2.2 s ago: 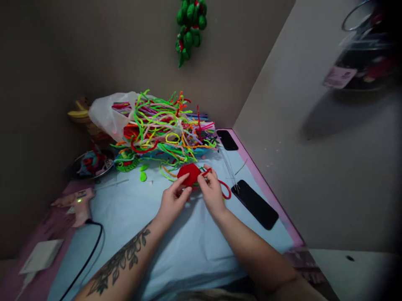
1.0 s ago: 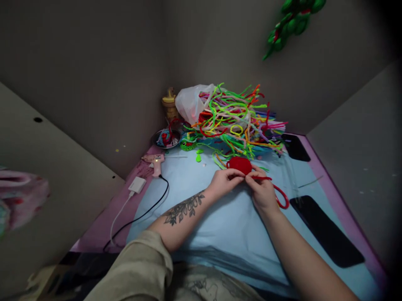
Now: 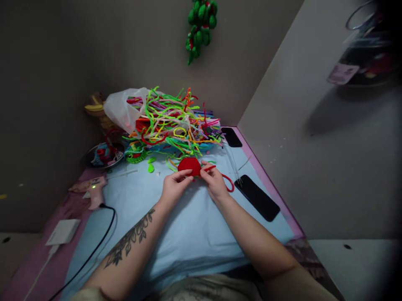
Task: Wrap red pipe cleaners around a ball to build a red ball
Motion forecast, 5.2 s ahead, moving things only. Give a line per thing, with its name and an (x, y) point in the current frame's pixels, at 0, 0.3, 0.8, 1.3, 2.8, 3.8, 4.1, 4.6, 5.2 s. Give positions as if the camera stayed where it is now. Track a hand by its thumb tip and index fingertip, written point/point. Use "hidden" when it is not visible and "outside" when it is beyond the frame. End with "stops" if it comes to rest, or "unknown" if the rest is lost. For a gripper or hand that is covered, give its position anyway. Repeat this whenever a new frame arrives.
right hand: (201, 171)/(203, 171) (201, 170)/(201, 175) (201, 170)/(201, 176) (204, 172)/(201, 170) (197, 177)/(196, 178) (198, 173)/(199, 173) stops

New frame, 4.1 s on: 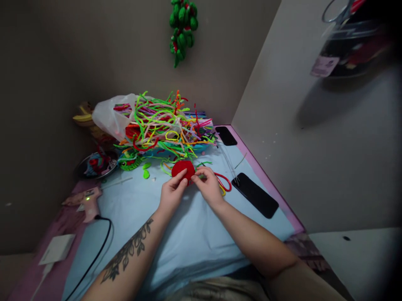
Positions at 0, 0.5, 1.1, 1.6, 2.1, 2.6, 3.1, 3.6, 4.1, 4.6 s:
red pipe cleaner ball: (183, 171) (184, 173) (182, 174) (185, 174) (181, 172) (181, 172) (184, 174) (184, 171) (187, 172) (198, 168)
left hand: (189, 180)/(187, 170) (186, 178)/(185, 168) (189, 181)/(184, 169) (186, 178)/(186, 170) (184, 177)/(183, 168) (185, 179)/(184, 174) (185, 179)/(184, 173) (185, 180)/(187, 174) (186, 180)/(189, 175) (180, 206)/(177, 188)
right hand: (193, 176)/(195, 175) (194, 175)/(193, 175) (192, 178)/(192, 177) (192, 177)/(192, 179) (193, 178)/(193, 172) (189, 181)/(189, 182) (197, 173)/(198, 173) (194, 175)/(194, 179) (193, 177)/(194, 181) (204, 172)/(203, 176)

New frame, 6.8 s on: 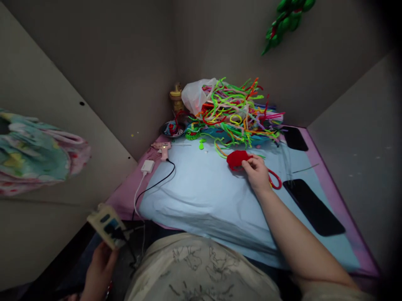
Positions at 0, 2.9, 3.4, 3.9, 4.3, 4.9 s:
red pipe cleaner ball: (238, 161) (236, 160) (234, 161) (235, 162) (233, 160) (247, 146)
beige power strip: (107, 226) hidden hidden (66, 248) (66, 248) hidden
right hand: (244, 162)/(245, 166) (241, 162)/(243, 167) (240, 163)/(242, 168) (241, 164)/(243, 169) (241, 166)/(242, 169) (251, 153)/(250, 158)

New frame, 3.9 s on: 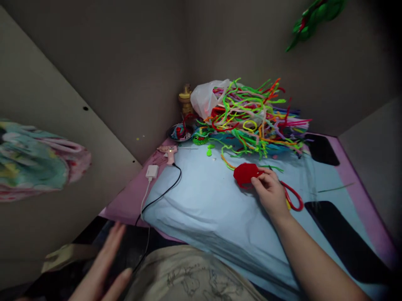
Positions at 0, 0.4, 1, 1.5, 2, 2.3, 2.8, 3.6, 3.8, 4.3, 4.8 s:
red pipe cleaner ball: (246, 175) (244, 173) (262, 157) (248, 159) (251, 161) (255, 161) (249, 163) (243, 172) (242, 169) stops
right hand: (253, 178)/(255, 183) (254, 180)/(255, 184) (267, 166)/(265, 171) (259, 169)/(260, 167) (264, 167)/(260, 168) (265, 166)/(261, 172) (256, 169)/(253, 170) (245, 184)/(240, 178) (247, 179)/(244, 173) (248, 177)/(252, 171) (251, 176)/(250, 175)

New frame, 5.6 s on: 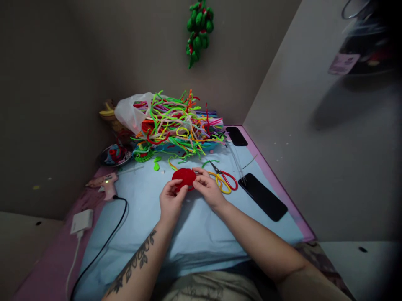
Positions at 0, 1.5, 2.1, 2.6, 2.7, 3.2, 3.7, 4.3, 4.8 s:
red pipe cleaner ball: (184, 178) (182, 194) (186, 177) (171, 180) (174, 180) (172, 181) (170, 178) (169, 181) (165, 181)
left hand: (187, 186)/(182, 181) (188, 210)/(186, 197) (174, 209)/(167, 196) (165, 194)/(164, 187) (166, 192)/(165, 187) (173, 189)/(165, 180) (170, 188)/(162, 177) (173, 188)/(157, 174) (169, 189)/(155, 174)

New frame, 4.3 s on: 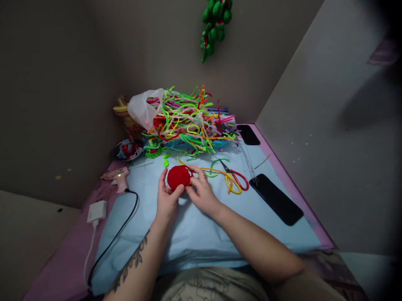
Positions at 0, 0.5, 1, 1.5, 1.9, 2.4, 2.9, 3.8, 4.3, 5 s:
red pipe cleaner ball: (179, 177) (176, 177) (192, 172) (184, 176) (185, 177) (184, 177) (184, 176) (188, 179) (187, 172) (193, 166)
left hand: (183, 184)/(167, 169) (180, 185)/(165, 169) (179, 184)/(166, 172) (181, 184)/(181, 179) (181, 185)/(181, 180) (180, 185)/(180, 179) (181, 186)/(177, 181) (175, 185)/(178, 185) (170, 182)/(172, 180) (188, 174)/(185, 166)
right hand: (188, 187)/(184, 186) (189, 183)/(187, 181) (195, 174)/(194, 180) (187, 182)/(183, 180) (186, 183)/(186, 184) (190, 178)/(187, 180) (187, 184)/(193, 188) (197, 179)/(194, 175) (197, 176)/(199, 176) (203, 172)/(200, 171)

